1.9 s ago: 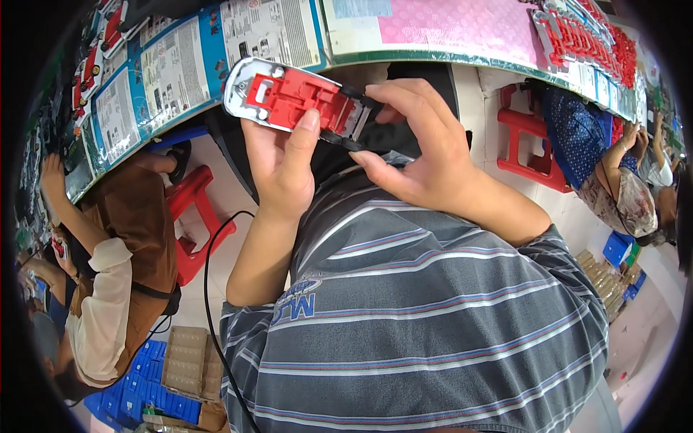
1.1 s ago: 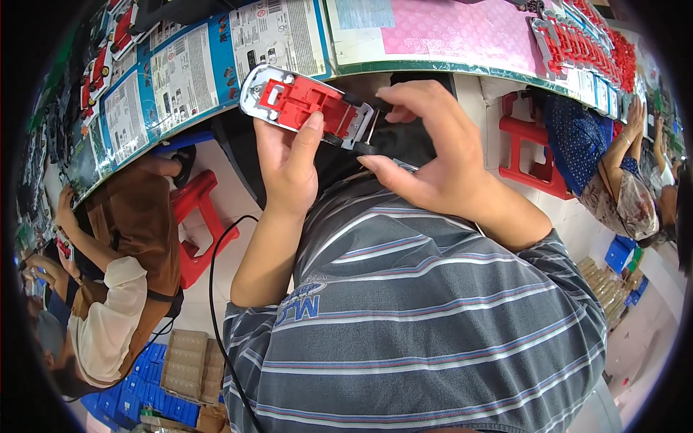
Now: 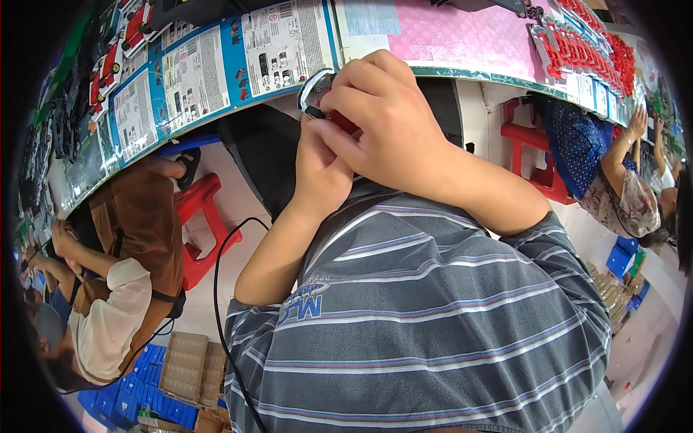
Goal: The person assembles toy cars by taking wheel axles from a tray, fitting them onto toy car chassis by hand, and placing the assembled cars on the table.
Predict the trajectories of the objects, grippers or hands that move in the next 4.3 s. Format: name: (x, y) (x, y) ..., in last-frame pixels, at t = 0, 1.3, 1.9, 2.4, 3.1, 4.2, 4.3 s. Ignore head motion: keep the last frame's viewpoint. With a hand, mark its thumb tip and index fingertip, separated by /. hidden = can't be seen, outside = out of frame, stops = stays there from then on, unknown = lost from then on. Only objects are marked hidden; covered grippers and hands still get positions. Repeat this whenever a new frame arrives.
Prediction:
red and white toy car chassis: (340, 115) (118, 140) (112, 140) (95, 125) (95, 125) hidden hidden
red and white toy car chassis: (548, 52) (548, 52) (545, 52) (514, 58) (383, 54) (364, 104) (365, 103)
axle with black wheels: hidden hidden hidden hidden (532, 36) (393, 108) (396, 108)
left hand: (362, 131)/(349, 96) (111, 147)/(115, 144) (106, 154)/(107, 161) (436, 100)/(429, 68) (389, 68)/(381, 42) (377, 113)/(371, 78) (378, 113)/(372, 78)
right hand: (325, 127)/(331, 111) (417, 38)/(427, 41) (541, 86)/(546, 67) (507, 114)/(519, 98) (521, 40)/(540, 31) outside outside

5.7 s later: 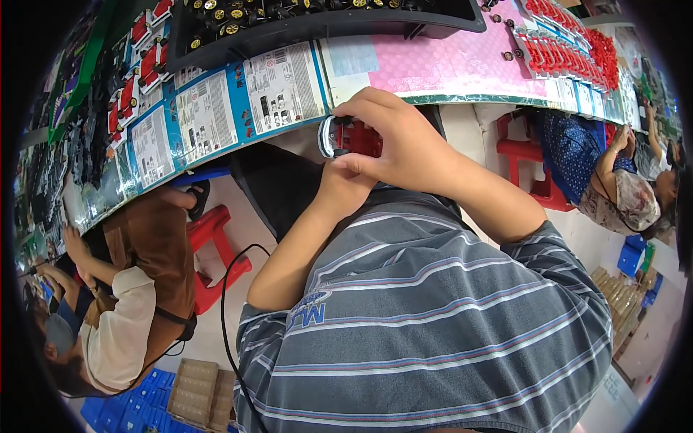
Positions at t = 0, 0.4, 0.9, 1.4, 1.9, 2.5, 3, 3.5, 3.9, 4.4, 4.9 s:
red and white toy car chassis: (360, 139) (346, 140) (300, 140) (305, 140) (337, 136) (317, 150) (314, 156) (313, 153) (314, 152) (316, 155) (261, 148)
axle with black wheels: hidden (375, 151) (326, 151) (330, 152) (337, 154) (347, 157) (346, 161) (346, 159) (348, 158) (348, 159) (285, 146)
axle with black wheels: (341, 135) (314, 129) (268, 126) (274, 124) (326, 120) (365, 158) (364, 163) (363, 160) (364, 160) (378, 168) hidden
left hand: (384, 166)/(378, 138) (358, 155)/(361, 121) (292, 148)/(307, 118) (296, 146)/(310, 117) (343, 160)/(346, 135) (320, 162)/(317, 125) (318, 166)/(315, 129) (319, 162)/(315, 127) (318, 161)/(315, 127) (323, 162)/(315, 128) (254, 154)/(247, 123)
right hand: (347, 159)/(341, 112) (403, 102)/(404, 81) (449, 66)/(452, 61) (416, 84)/(416, 79) (330, 147)/(330, 96) (369, 184)/(365, 135) (368, 188)/(362, 141) (366, 188)/(361, 140) (365, 189)/(362, 137) (365, 189)/(363, 134) (365, 140)/(365, 125)

